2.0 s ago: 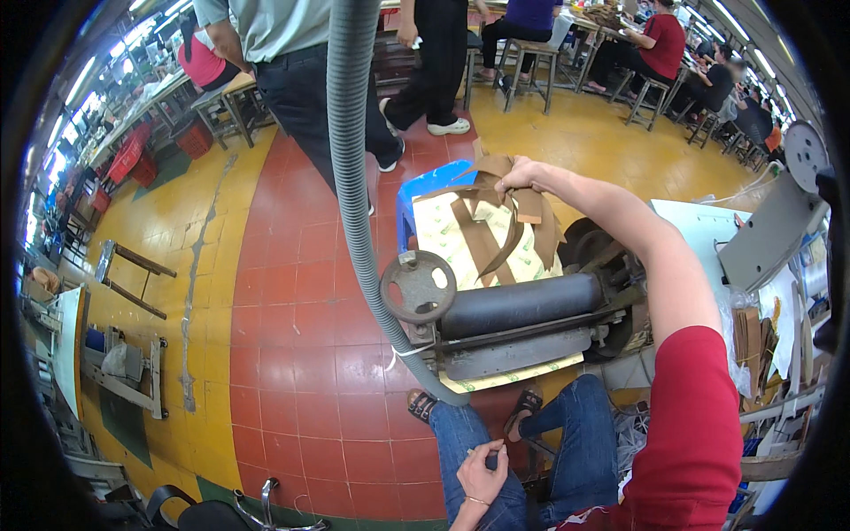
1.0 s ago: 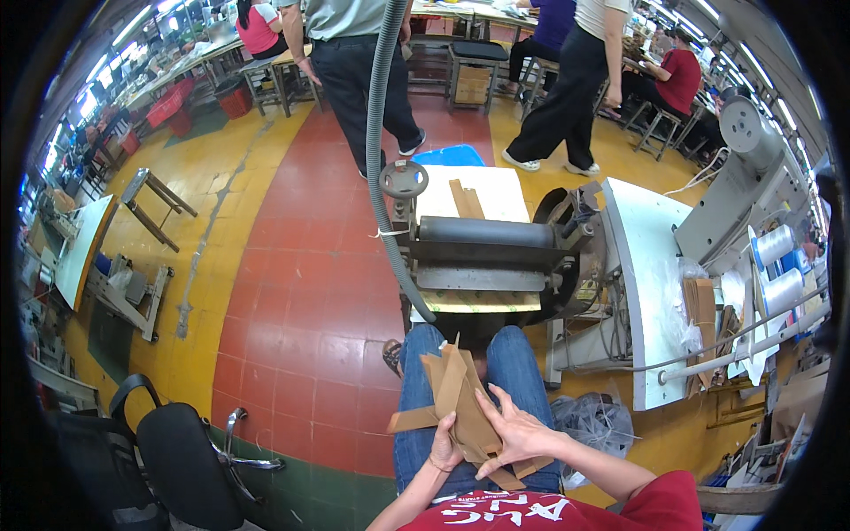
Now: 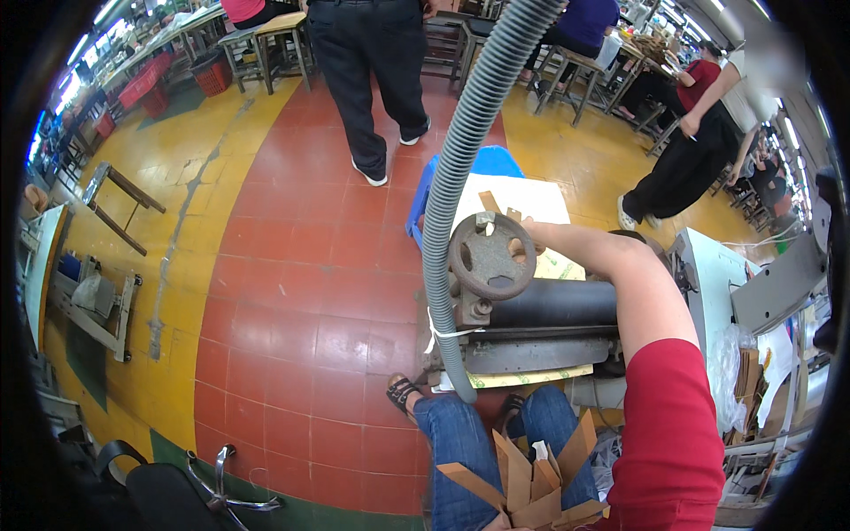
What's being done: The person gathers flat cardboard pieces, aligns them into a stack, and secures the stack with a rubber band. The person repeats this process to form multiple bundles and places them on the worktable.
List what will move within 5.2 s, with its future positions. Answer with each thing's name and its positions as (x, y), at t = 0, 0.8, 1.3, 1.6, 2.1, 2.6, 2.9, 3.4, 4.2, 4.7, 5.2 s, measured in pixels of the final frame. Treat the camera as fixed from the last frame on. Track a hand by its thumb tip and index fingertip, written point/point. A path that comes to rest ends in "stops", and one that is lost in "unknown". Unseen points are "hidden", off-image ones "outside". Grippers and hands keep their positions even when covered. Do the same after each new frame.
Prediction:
bunch of brown cardboard strips: (534, 491) (517, 496) (525, 505) (549, 514) (538, 509) (546, 502) (539, 508) (532, 513) outside outside outside
small bunch of brown cardboard strips: (499, 212) (665, 291) hidden hidden hidden hidden hidden hidden hidden hidden hidden
left hand: (522, 529)/(529, 510) (524, 513)/(520, 487) (520, 496)/(510, 477) (547, 516)/(536, 493) (524, 500)/(518, 486) (525, 493)/(524, 478) (531, 504)/(541, 489) outside outside/(498, 524) outside outside
right hand: (496, 257)/(521, 247) (661, 313)/(647, 249) (564, 518)/(551, 504) outside/(576, 524) (576, 526)/(571, 504) (606, 528)/(607, 509) outside/(569, 516) (571, 513)/(575, 501) (560, 526)/(572, 511) outside outside

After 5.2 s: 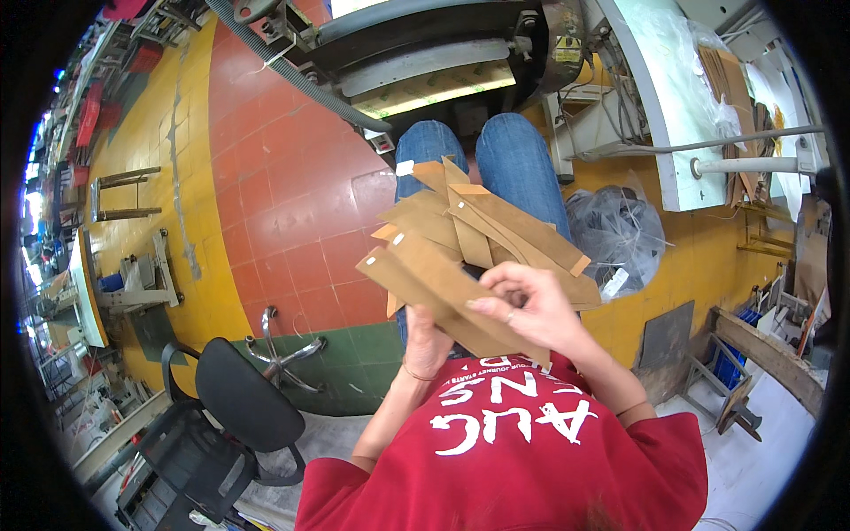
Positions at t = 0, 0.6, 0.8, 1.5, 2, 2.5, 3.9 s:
bunch of brown cardboard strips: (438, 292) (427, 291) (429, 272) (454, 278) (428, 266) (445, 269) (414, 286)
left hand: (419, 295)/(434, 267) (410, 264)/(428, 252) (427, 264)/(450, 248) (414, 227)/(473, 241) (416, 247)/(441, 229) (444, 246)/(458, 222) (367, 247)/(424, 236)
right hand: (476, 307)/(482, 295) (502, 261)/(504, 251) (455, 299)/(455, 289) (534, 235)/(546, 228) (529, 261)/(529, 231) (507, 278)/(502, 251) (488, 265)/(491, 256)

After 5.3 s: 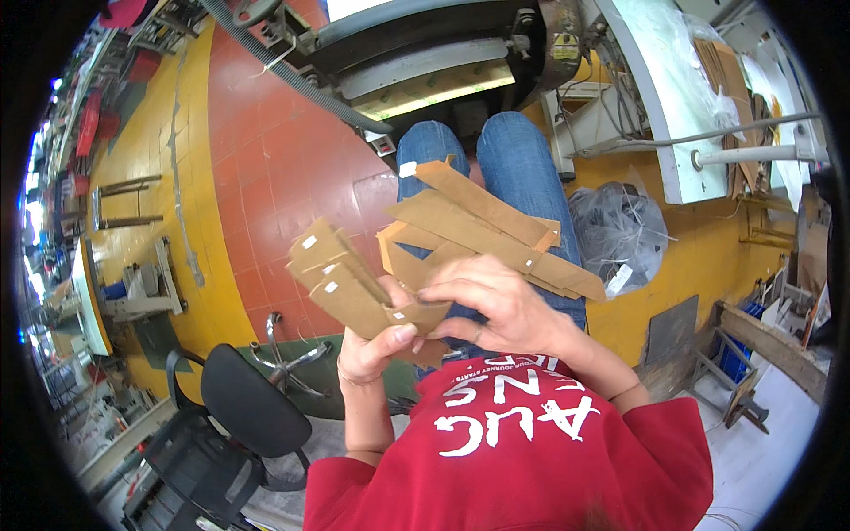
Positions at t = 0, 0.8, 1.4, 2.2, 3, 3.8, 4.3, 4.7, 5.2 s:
bunch of brown cardboard strips: (356, 295) (380, 264) (496, 252) (458, 314) (341, 275) (410, 279) (406, 240) (473, 261) (435, 255)
left hand: (399, 330)/(393, 312) (395, 254)/(393, 223) (495, 291)/(479, 231) (448, 307)/(471, 256) (339, 257)/(356, 236) (413, 286)/(434, 260) (443, 265)/(435, 238) (479, 319)/(480, 285) (423, 307)/(474, 258)
right hand: (434, 332)/(436, 287) (515, 261)/(528, 243) (517, 254)/(506, 224) (470, 295)/(454, 278) (467, 252)/(450, 242) (439, 316)/(429, 299) (507, 268)/(503, 251) (514, 294)/(500, 282) (441, 260)/(438, 200)

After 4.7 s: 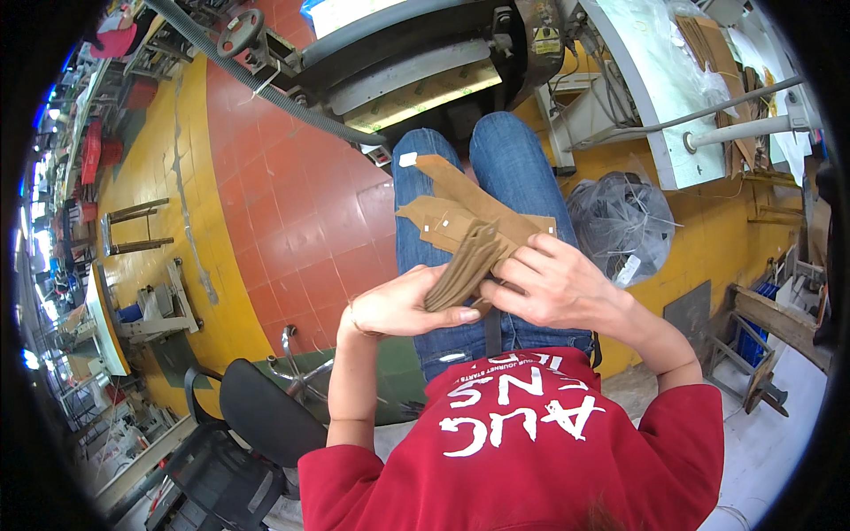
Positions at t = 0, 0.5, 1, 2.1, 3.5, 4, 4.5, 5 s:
bunch of brown cardboard strips: (467, 265) (423, 263) (384, 277) (383, 288) stops
left hand: (475, 322)/(477, 288) (414, 314)/(467, 262) (385, 281)/(400, 249) (379, 264)/(391, 249) (357, 261)/(387, 245) (361, 259)/(389, 244) stops
right hand: (509, 296)/(494, 284) (427, 268)/(420, 210) (451, 227)/(456, 192) (504, 263)/(511, 232) (484, 268)/(484, 221) (516, 287)/(515, 244) (500, 280)/(502, 242) (479, 270)/(481, 231)

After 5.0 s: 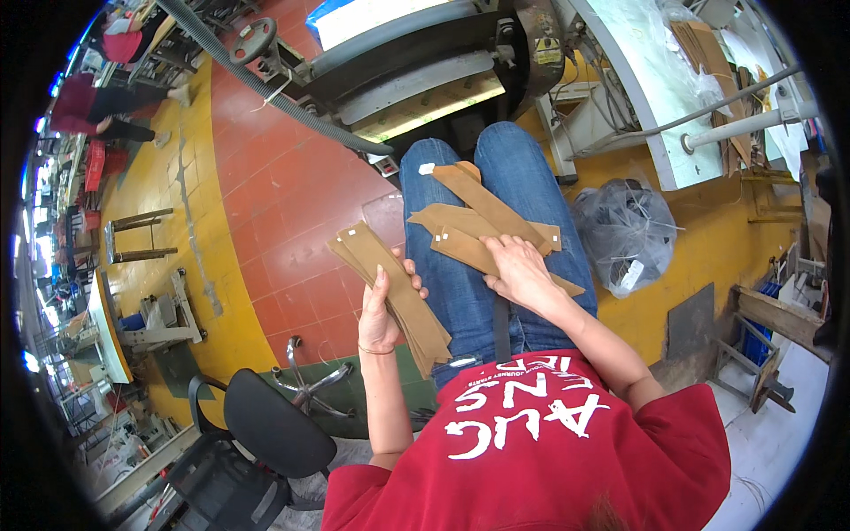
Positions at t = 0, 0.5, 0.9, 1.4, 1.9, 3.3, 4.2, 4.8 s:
bunch of brown cardboard strips: (394, 292) (412, 281) (413, 280) (385, 263) (452, 269) (367, 236) (474, 253) (375, 286)
brown cardboard strip: (489, 207) (489, 207) (489, 209) (504, 299) (460, 272) hidden hidden hidden
brown cardboard strip: hidden (478, 226) (478, 226) (478, 226) (478, 226) (487, 253) hidden hidden
brown cardboard strip: hidden hidden hidden hidden hidden (496, 207) (484, 262) hidden
brown cardboard strip: hidden hidden (494, 265) (494, 265) (494, 265) (494, 265) (488, 240) (485, 230)
left hand: (378, 269)/(396, 251) (406, 273)/(416, 245) (391, 269)/(411, 233) (363, 262)/(399, 226) (434, 281)/(483, 250) (370, 259)/(389, 211) (444, 283)/(501, 231) (341, 290)/(365, 237)
right hand: (487, 276)/(489, 238) (423, 298)/(424, 245) (536, 262)/(520, 221) (539, 360)/(541, 336) (466, 233)/(479, 200) (559, 243)/(556, 233) (505, 229)/(470, 211) (510, 269)/(508, 258)

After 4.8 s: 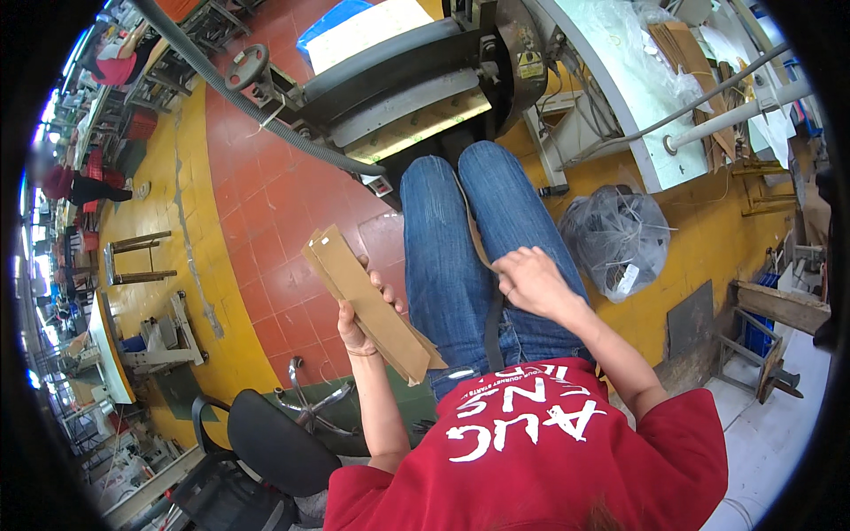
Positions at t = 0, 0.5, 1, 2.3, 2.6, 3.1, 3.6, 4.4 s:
bunch of brown cardboard strips: (372, 303) (399, 240) (472, 265) (491, 282) (489, 288) (390, 276) (381, 247) (442, 171)
brown cardboard strip: (478, 244) (519, 293) (483, 267) hidden hidden hidden hidden hidden
left hand: (340, 308)/(361, 256) (412, 261)/(429, 212) (455, 267)/(487, 229) (452, 276)/(514, 255) (459, 311)/(511, 277) (345, 274)/(389, 236) (349, 236)/(385, 209) (439, 164)/(480, 135)
right hand: (504, 280)/(501, 270) (565, 276)/(516, 231) (498, 215)/(488, 192) (475, 230)/(453, 180) (483, 254)/(451, 184) (615, 57)/(613, 47) (615, 54)/(616, 56) (540, 100)/(544, 101)

